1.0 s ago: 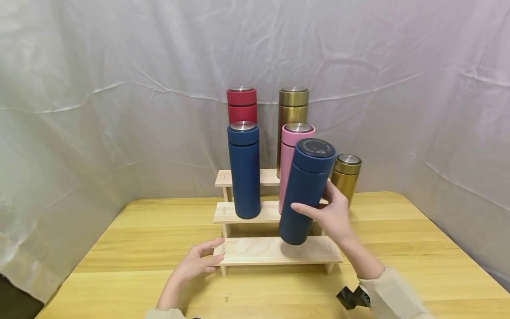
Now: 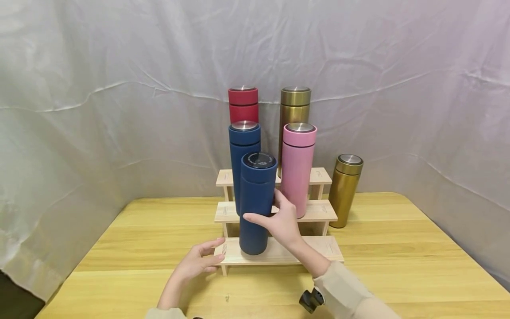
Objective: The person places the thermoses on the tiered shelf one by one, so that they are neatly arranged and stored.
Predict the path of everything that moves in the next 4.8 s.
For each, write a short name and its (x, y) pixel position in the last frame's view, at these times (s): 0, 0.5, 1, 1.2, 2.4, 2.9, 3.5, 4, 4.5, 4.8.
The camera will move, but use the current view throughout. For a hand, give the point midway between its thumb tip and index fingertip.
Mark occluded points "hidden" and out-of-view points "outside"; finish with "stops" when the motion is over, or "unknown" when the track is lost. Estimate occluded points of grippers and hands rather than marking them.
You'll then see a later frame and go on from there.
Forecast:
dark blue thermos with black top: (257, 205) (250, 210) (246, 213) stops
right hand: (255, 202) (248, 207) (244, 210) (244, 210) (261, 216) (277, 217) (307, 214) (328, 208) (343, 204) (347, 198)

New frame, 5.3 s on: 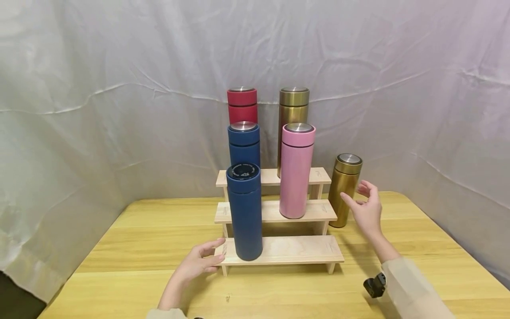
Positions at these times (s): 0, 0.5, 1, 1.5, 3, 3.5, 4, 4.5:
gold thermos: (343, 191) (343, 191) (343, 191) (344, 190) (357, 191) (362, 191) (364, 193) (355, 199)
right hand: (353, 186) (352, 181) (351, 183) (347, 185) (359, 188) (364, 186) (365, 188) (357, 193)

